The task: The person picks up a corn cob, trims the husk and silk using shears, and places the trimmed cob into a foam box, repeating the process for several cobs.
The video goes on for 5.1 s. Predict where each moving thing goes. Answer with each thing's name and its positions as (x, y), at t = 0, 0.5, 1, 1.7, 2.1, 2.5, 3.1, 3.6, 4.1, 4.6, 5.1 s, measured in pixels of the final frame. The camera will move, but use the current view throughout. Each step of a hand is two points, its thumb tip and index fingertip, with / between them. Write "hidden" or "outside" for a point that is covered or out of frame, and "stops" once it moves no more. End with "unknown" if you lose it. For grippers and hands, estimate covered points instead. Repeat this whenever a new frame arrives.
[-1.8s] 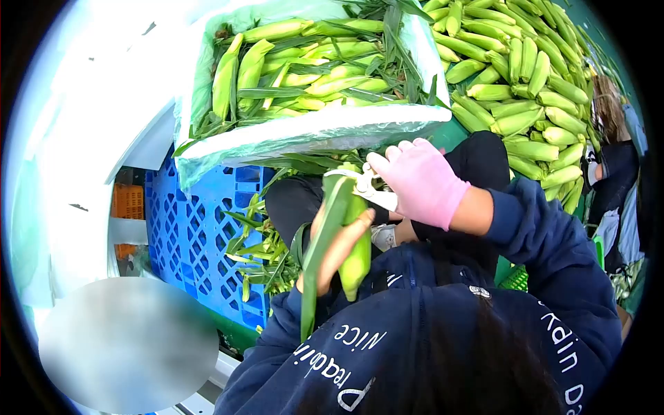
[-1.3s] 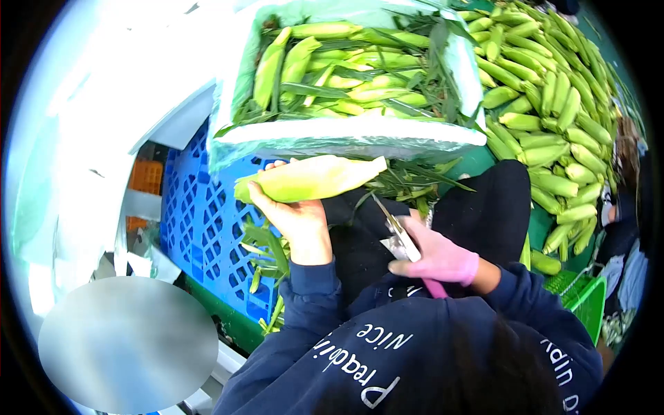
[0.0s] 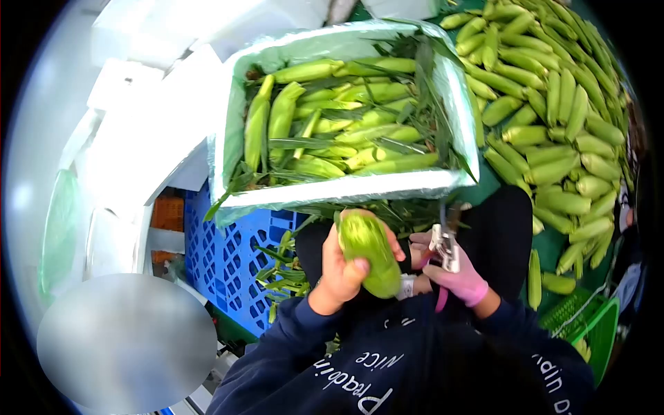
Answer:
pink-handled shears: (444, 249) (588, 182) (495, 225) (423, 281) (398, 291) (314, 321) (414, 285) (414, 268) (405, 284) (392, 290) (394, 273)
green corn cob: (368, 252) (586, 154) hidden hidden hidden hidden hidden hidden hidden hidden hidden
green corn cob: (282, 119) (282, 110) (196, 119) (363, 273) (347, 283) (293, 306) (235, 270) (283, 259) (360, 274) (345, 287) (339, 309)
left hand: (364, 265)/(377, 221) (287, 116)/(276, 111) (177, 132)/(235, 91) (369, 307)/(352, 254) (349, 313)/(321, 265) (284, 353)/(291, 297) (233, 283)/(243, 265) (303, 288)/(271, 256) (342, 288)/(350, 271) (341, 279)/(358, 258) (322, 295)/(364, 287)
right hand: (423, 274)/(420, 239) (600, 180)/(586, 155) (481, 260)/(469, 198) (414, 309)/(417, 266) (391, 311)/(404, 288) (322, 348)/(306, 334) (427, 269)/(409, 277) (390, 283)/(408, 259) (384, 309)/(379, 274) (382, 313)/(381, 270) (388, 301)/(385, 292)

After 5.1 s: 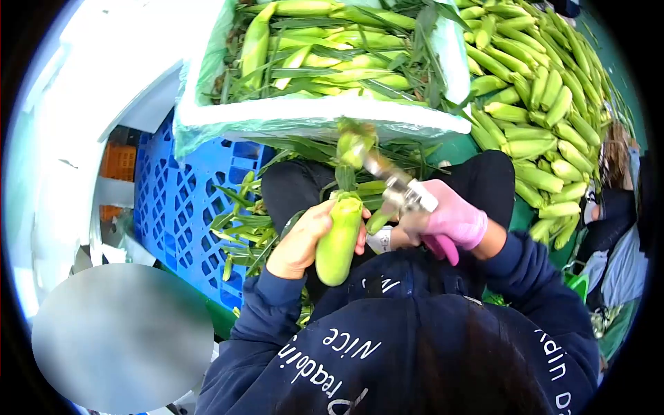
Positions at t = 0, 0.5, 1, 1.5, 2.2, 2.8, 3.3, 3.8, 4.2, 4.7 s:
pink-handled shears: (407, 194) (449, 198) (524, 177) (520, 169) (429, 150) (411, 211) (432, 185) (480, 221) (416, 193) (440, 206)
green corn cob: (339, 239) (414, 196) (544, 171) hidden hidden hidden hidden hidden hidden hidden
green corn cob: (255, 46) (255, 46) (258, 40) (253, 26) (357, 144) (339, 204) (351, 166) (219, 157) (312, 178) (399, 213)
left hand: (326, 215)/(366, 214) (370, 174)/(397, 168) (267, 38)/(254, 30) outside (367, 202)/(336, 131) (341, 262)/(344, 202) (296, 213)/(342, 204) (236, 203)/(234, 191) (268, 240)/(252, 191) (335, 206)/(335, 198)
right hand: (402, 226)/(393, 219) (433, 223)/(423, 188) (555, 175)/(538, 165) (537, 168)/(514, 157) (431, 169)/(424, 126) (405, 243)/(392, 236) (432, 213)/(393, 183) (451, 232)/(447, 199) (437, 189)/(401, 192) (426, 225)/(403, 199)

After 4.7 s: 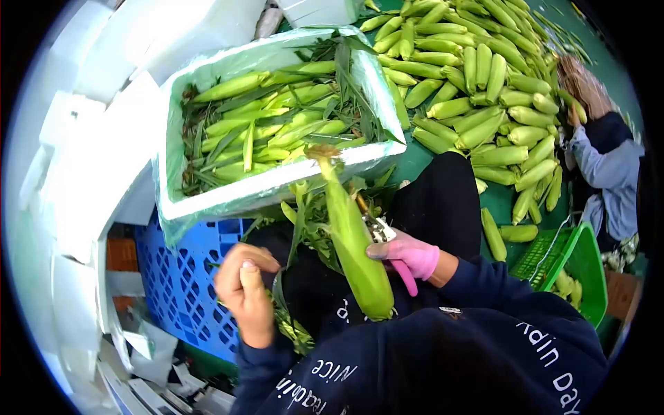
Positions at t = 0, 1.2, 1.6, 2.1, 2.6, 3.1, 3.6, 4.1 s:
pink-handled shears: (380, 232) (376, 238) (367, 240) (382, 216) (366, 264) (376, 227) (407, 196) (549, 105)
green corn cob: (357, 247) (340, 240) (330, 277) (338, 256) (349, 272) (352, 247) (364, 227) (528, 93)
left hand: (277, 262)/(277, 256) (338, 253)/(319, 230) (314, 293)/(319, 258) (329, 277)/(314, 238) (341, 290)/(342, 257) (355, 258)/(329, 236) (348, 209)/(350, 196) (298, 103)/(298, 98)
right hand: (367, 254)/(348, 237) (375, 266)/(366, 248) (369, 269)/(357, 263) (366, 240)/(360, 233) (365, 278)/(356, 261) (359, 248)/(347, 227) (391, 211)/(380, 197) (537, 103)/(529, 99)

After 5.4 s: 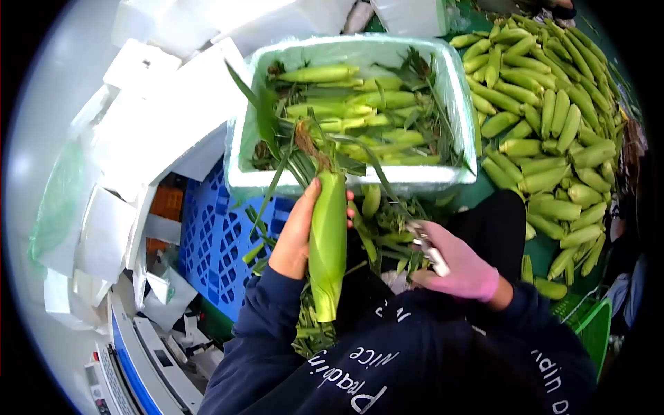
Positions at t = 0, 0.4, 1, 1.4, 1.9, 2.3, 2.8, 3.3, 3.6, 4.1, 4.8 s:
pink-handled shears: (431, 252) (411, 259) (413, 256) (408, 291) (390, 251) (381, 333) (417, 263) (433, 241) (378, 262) (559, 190) (498, 267)
green corn cob: (327, 239) (346, 290) (338, 292) (280, 240) (316, 243) (315, 276) (316, 291) (285, 278) (331, 262) (543, 185) hidden
left hand: (313, 179)/(342, 185) (353, 256)/(369, 248) (344, 306)/(363, 268) (223, 235)/(241, 216) (272, 271)/(273, 237) (297, 226)/(326, 224) (291, 252)/(320, 252) (248, 252)/(273, 250) (291, 229)/(318, 225) (307, 262)/(306, 238) (396, 109)/(397, 89)
right hand: (417, 279)/(414, 229) (405, 284)/(391, 246) (397, 273)/(397, 266) (395, 315)/(396, 273) (369, 266)/(375, 245) (384, 357)/(367, 348) (415, 273)/(421, 255) (420, 260)/(424, 238) (363, 278)/(373, 239) (559, 183)/(545, 175) (494, 286)/(476, 266)

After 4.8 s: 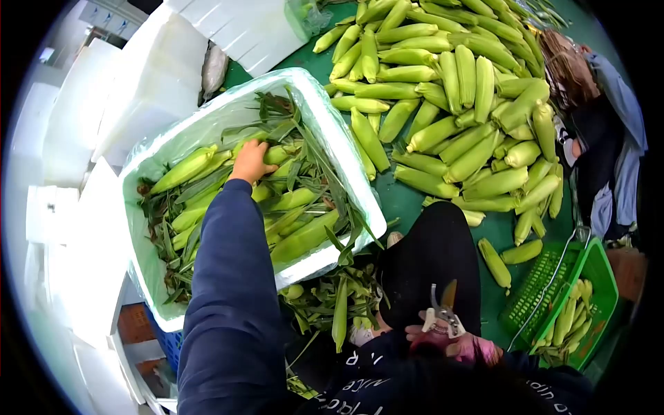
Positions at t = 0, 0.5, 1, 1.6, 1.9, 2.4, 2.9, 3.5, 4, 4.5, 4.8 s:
pink-handled shears: (443, 320) (386, 329) (343, 362) (341, 395) (329, 393) (305, 388) (318, 358) (348, 338) (345, 373) (590, 114) (492, 236)
green corn cob: (259, 161) (195, 313) (292, 372) (292, 390) (298, 398) (224, 367) (266, 347) (271, 382) (346, 383) (546, 119) hidden
left hand: (273, 168)/(266, 144) (149, 275)/(182, 259) (309, 381)/(282, 359) (303, 414)/(292, 378) outside/(309, 379) (190, 388)/(190, 364) (233, 375)/(238, 353) (244, 385)/(244, 354) (331, 380)/(318, 344) (236, 349)/(221, 340) (293, 312)/(290, 303)
right hand: (442, 347)/(418, 324) (382, 364)/(363, 328) (349, 387)/(322, 344) outside/(353, 403) outside/(336, 401) (308, 411)/(305, 392) (318, 362)/(301, 343) (348, 354)/(342, 344) (328, 398)/(327, 366) (576, 112)/(596, 91) (485, 252)/(475, 232)

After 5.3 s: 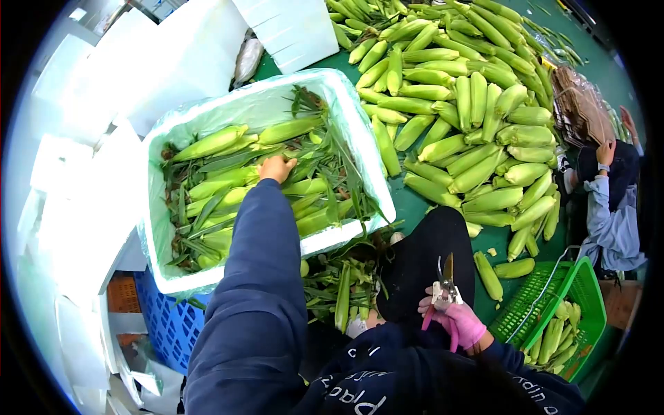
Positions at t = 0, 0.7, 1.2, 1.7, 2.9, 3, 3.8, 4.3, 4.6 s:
pink-handled shears: (444, 295) (439, 287) (380, 319) (354, 331) (357, 359) (355, 355) (331, 338) (345, 373) (331, 370)
green corn cob: (272, 169) (234, 140) (238, 301) (294, 299) (305, 358) (259, 360) (291, 309) (290, 341) (262, 373)
left hand: (297, 161)/(286, 161) (204, 124)/(228, 116) (255, 311)/(248, 280) (309, 317)/(270, 299) (323, 375)/(307, 346) (266, 364)/(253, 331) (257, 324)/(274, 308) (254, 329)/(277, 316) (236, 366)/(245, 330)
right hand: (437, 303)/(431, 290) (438, 292)/(423, 287) (368, 351)/(350, 302) (346, 360)/(350, 324) (353, 381)/(356, 365) (348, 376)/(345, 361) (329, 340)/(322, 311) (349, 391)/(341, 373) (344, 401)/(317, 373)

